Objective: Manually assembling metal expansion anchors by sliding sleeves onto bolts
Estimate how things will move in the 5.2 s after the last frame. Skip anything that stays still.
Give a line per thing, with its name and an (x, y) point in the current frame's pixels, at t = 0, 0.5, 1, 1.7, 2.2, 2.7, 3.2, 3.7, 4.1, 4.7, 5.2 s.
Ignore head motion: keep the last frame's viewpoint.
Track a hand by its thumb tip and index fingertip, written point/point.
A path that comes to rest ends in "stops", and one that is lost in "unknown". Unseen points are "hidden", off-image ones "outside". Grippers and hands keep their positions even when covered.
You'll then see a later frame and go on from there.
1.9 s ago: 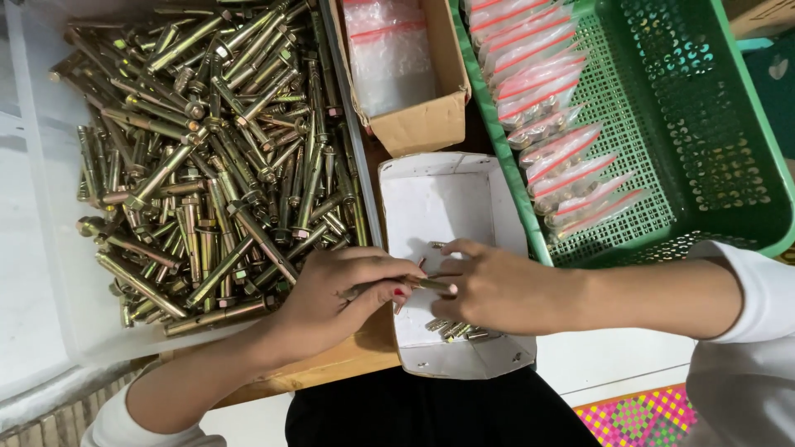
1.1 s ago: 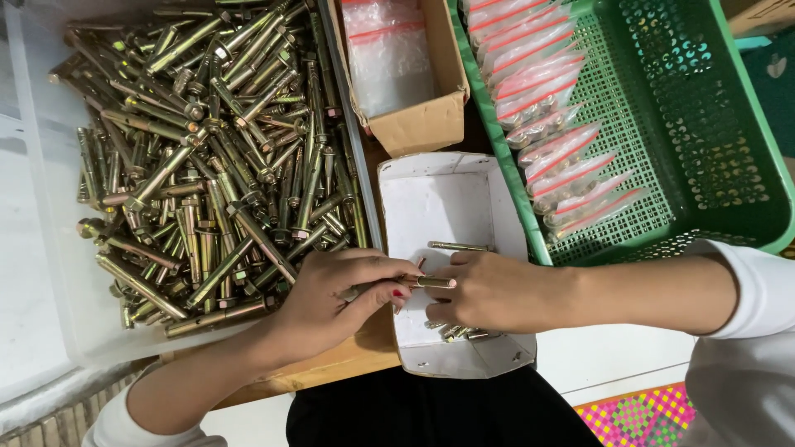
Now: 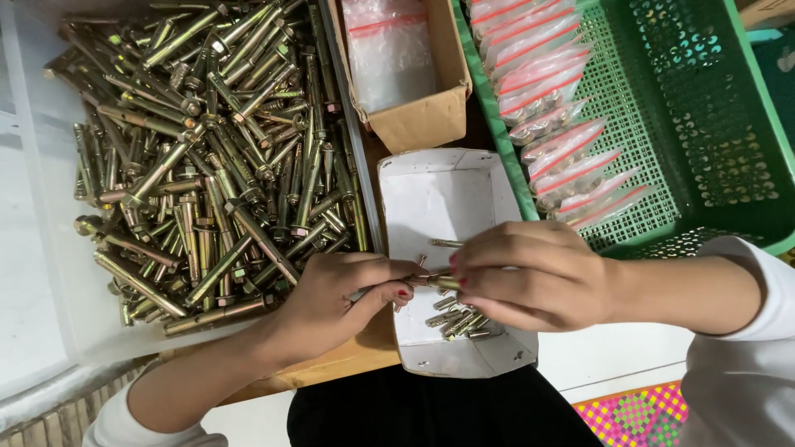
metal anchor bolt: (420, 279) (404, 267) (406, 268) (410, 270) (410, 271) (411, 270) (423, 279) (422, 293) (422, 293) (393, 280) (401, 276)
short metal sleeve: (448, 283) (417, 266) (420, 266) (424, 269) (425, 268) (424, 268) (433, 278) (435, 295) (433, 293) hidden hidden
flat metal washer: hidden hidden hidden hidden hidden hidden (493, 283) (462, 301) (456, 300) (405, 275) (417, 273)
left hand: (405, 287)/(420, 271) (392, 269)/(404, 279) (393, 265)/(406, 272) (392, 269)/(410, 266) (393, 271)/(411, 265) (396, 272)/(410, 271) (401, 286)/(417, 276) (406, 302)/(420, 283) (405, 302)/(421, 287) (396, 287)/(414, 281) (401, 283)/(410, 282)
right hand: (463, 298)/(464, 283) (446, 271)/(447, 268) (461, 280)/(476, 291) (466, 277)/(478, 294) (464, 278)/(471, 295) (458, 278)/(476, 293) (487, 295)/(503, 284) (471, 314)/(481, 308) (471, 323)/(476, 306) (436, 281)/(451, 282) (451, 281)/(458, 291)

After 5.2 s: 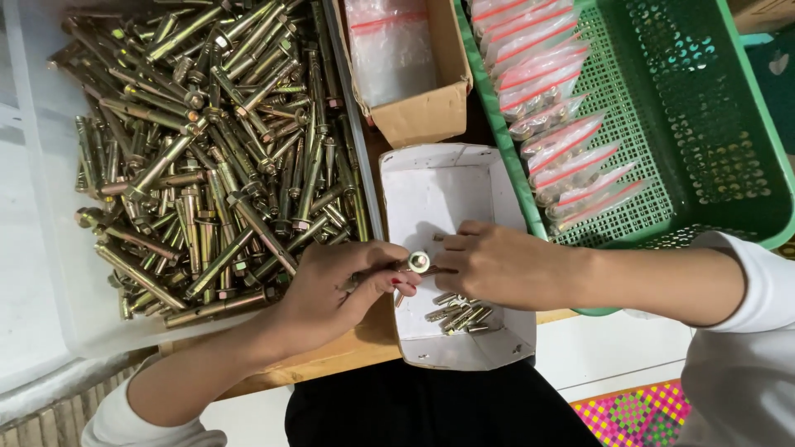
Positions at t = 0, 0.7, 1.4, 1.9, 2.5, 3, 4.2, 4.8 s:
metal anchor bolt: (402, 266) (407, 266) (412, 262) (415, 263) (426, 273) (427, 270) (428, 261) (427, 245)
short metal sleeve: hidden hidden hidden (421, 258) (435, 271) (434, 267) (438, 250) (435, 241)
flat metal washer: (419, 262) (425, 260) (427, 251) (437, 252) (458, 263) (452, 262) hidden (450, 233)
small hex nut: hidden hidden hidden (461, 253) (467, 282) (465, 279) (461, 259) (456, 232)
left hand: (403, 272)/(411, 272) (408, 273)/(416, 271) (412, 273)/(421, 271) (416, 282)/(420, 273) (417, 287)/(422, 283) (414, 290)/(416, 287) (397, 267)/(415, 264) (392, 264)/(411, 261)
right hand: (451, 273)/(458, 283) (455, 288)/(459, 297) (456, 282)/(461, 292) (459, 259)/(464, 258) (467, 290)/(460, 281) (475, 285)/(459, 271) (460, 263)/(463, 251) (470, 270)/(475, 238)

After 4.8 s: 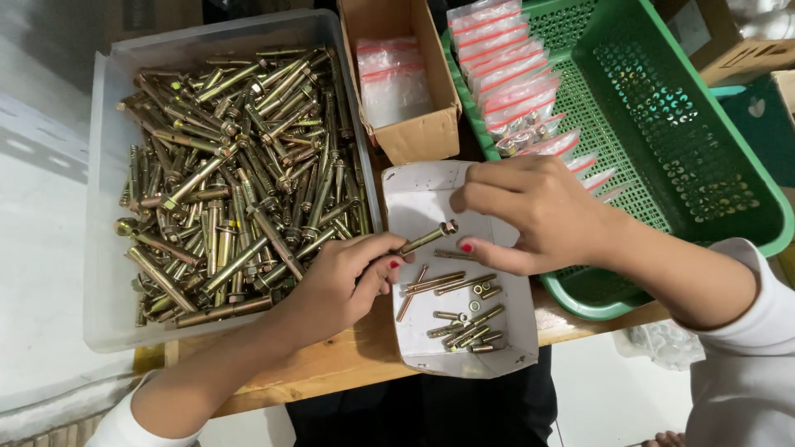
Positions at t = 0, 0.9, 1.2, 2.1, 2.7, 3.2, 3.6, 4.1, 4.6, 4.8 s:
metal anchor bolt: (424, 240) (427, 241) (427, 240) (428, 243) (425, 244) (424, 244) (423, 244) (427, 243) (431, 247) (438, 247)
short metal sleeve: (431, 236) (438, 240) (437, 239) (439, 241) (441, 240) (439, 241) (440, 241) (438, 240) (442, 244) (448, 243)
left hand: (391, 257)/(410, 257) (398, 261)/(413, 261) (399, 260)/(414, 260) (399, 263)/(415, 263) (397, 264)/(415, 263) (396, 263)/(412, 264) (398, 264)/(412, 261) (398, 263)/(415, 261) (407, 274)/(422, 263) (427, 313)/(429, 267)
right hand: (458, 240)/(464, 218) (463, 236)/(467, 230) (457, 235)/(460, 228) (453, 249)/(461, 238) (459, 245)/(468, 235) (453, 248)/(456, 234) (453, 238)/(462, 234) (459, 235)/(441, 222) (455, 240)/(445, 234) (455, 238)/(448, 236)

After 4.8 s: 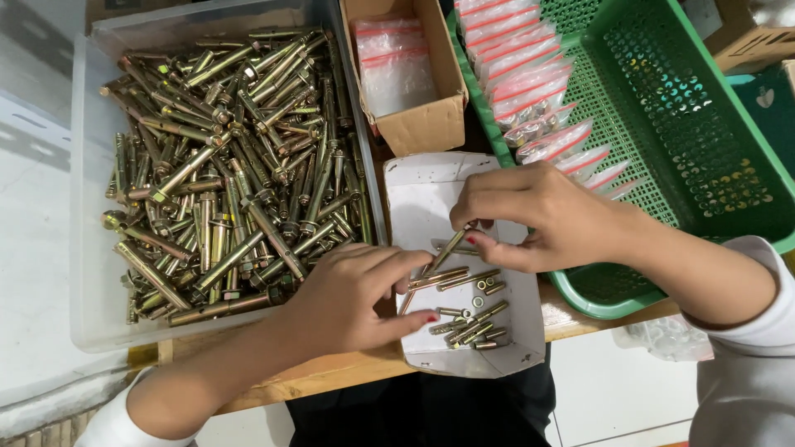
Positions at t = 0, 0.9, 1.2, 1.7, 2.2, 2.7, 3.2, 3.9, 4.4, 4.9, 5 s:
metal anchor bolt: (447, 250) (456, 239) (454, 237) (451, 233) (445, 226) stops
copper-toned anchor bolt: (440, 274) (440, 274) (438, 272) (435, 269) (432, 265) (438, 266) (415, 252) (402, 225) (408, 231) stops
left hand: (431, 313)/(433, 264) (425, 307)/(430, 287) (428, 311)/(427, 287) (432, 308)/(440, 264) (413, 279)/(416, 260) (406, 264)/(410, 257) (385, 252)/(389, 246) (358, 228)/(366, 226) (365, 234)/(374, 225) stops
right hand: (462, 236)/(454, 234) (501, 231)/(506, 242) (450, 265)/(461, 269) (441, 265)/(451, 266) (452, 262)/(458, 255) (455, 290)/(455, 264) (503, 290)/(501, 307) (490, 241)/(484, 227) (479, 247)/(471, 227) (480, 246)/(485, 233) (484, 246)/(490, 235)

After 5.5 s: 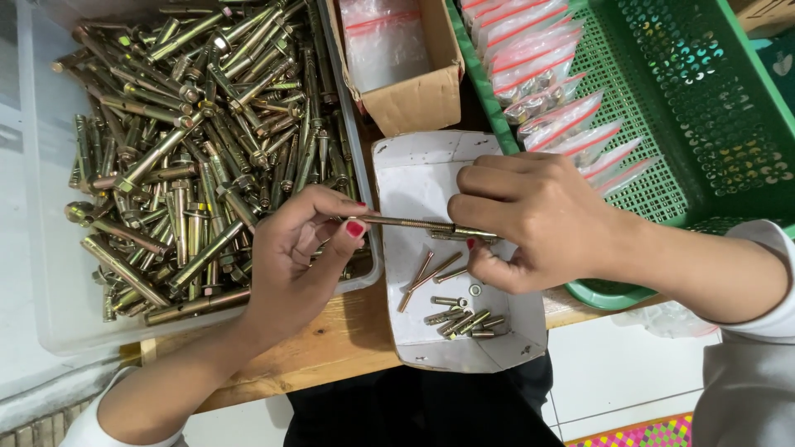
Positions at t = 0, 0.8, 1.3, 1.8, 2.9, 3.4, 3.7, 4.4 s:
copper-toned anchor bolt: (405, 222) (419, 247) (436, 268) (428, 248) (435, 250) (428, 239) (425, 240) (393, 222)
ribbed expansion sleeve: (475, 232) (440, 247) (419, 271) (412, 252) (416, 253) (411, 245) (410, 246) (389, 231)
short metal sleeve: hidden hidden hidden hidden hidden (466, 214) (456, 218) (400, 210)
left hand: (358, 225)/(366, 215) (389, 257)/(404, 240) (411, 292)/(420, 243) (386, 260)/(406, 252) (397, 263)/(410, 260) (389, 256)/(403, 260) (389, 260)/(403, 259) (382, 241)/(397, 248)
right hand: (481, 241)/(479, 223) (437, 259)/(439, 239) (431, 279)/(431, 259) (469, 266)/(479, 272) (457, 282)/(445, 295) (462, 227)/(482, 200) (449, 229)/(473, 204) (451, 228)/(448, 222)

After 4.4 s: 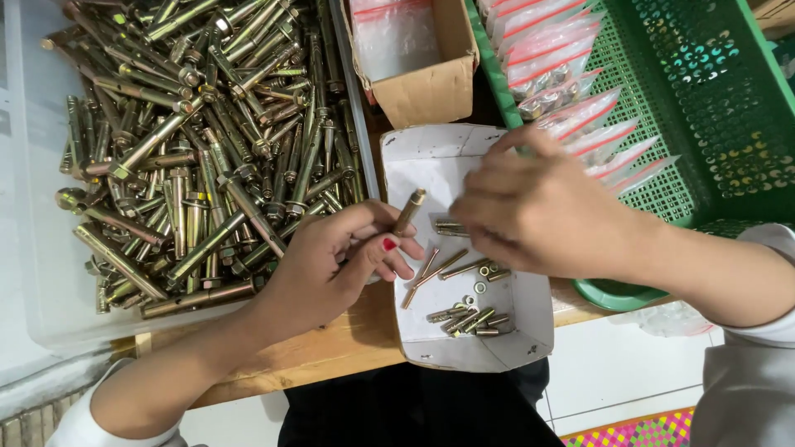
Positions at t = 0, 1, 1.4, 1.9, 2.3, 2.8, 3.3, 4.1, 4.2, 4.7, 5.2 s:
copper-toned anchor bolt: (405, 219) (409, 221) (410, 224) (423, 237) (434, 251) stops
short metal sleeve: (412, 206) (414, 208) (414, 212) (431, 231) (444, 248) (443, 250) (440, 247) (437, 250) stops
flat metal washer: (479, 287) hidden hidden (490, 227) (468, 241) (463, 244) (461, 242) (457, 243) (455, 246) (447, 246) (453, 249)
left hand: (394, 238)/(408, 245) (396, 249)/(414, 250) (396, 249)/(412, 250) (401, 257)/(420, 253) (395, 265)/(417, 252) (399, 265)/(421, 256) (398, 265)/(422, 254) (395, 263)/(419, 252) (398, 265)/(421, 251) (403, 262)/(417, 258) (406, 265)/(421, 250)
right hand: (463, 226)/(460, 219) (484, 270)/(489, 282) (488, 275)/(488, 287) (497, 239)/(498, 220) (501, 241)/(490, 241) (503, 238)/(482, 242) (500, 234)/(478, 238) (485, 233)/(475, 244) (482, 238)/(475, 249) (456, 234)/(495, 215) (492, 255)/(498, 269)

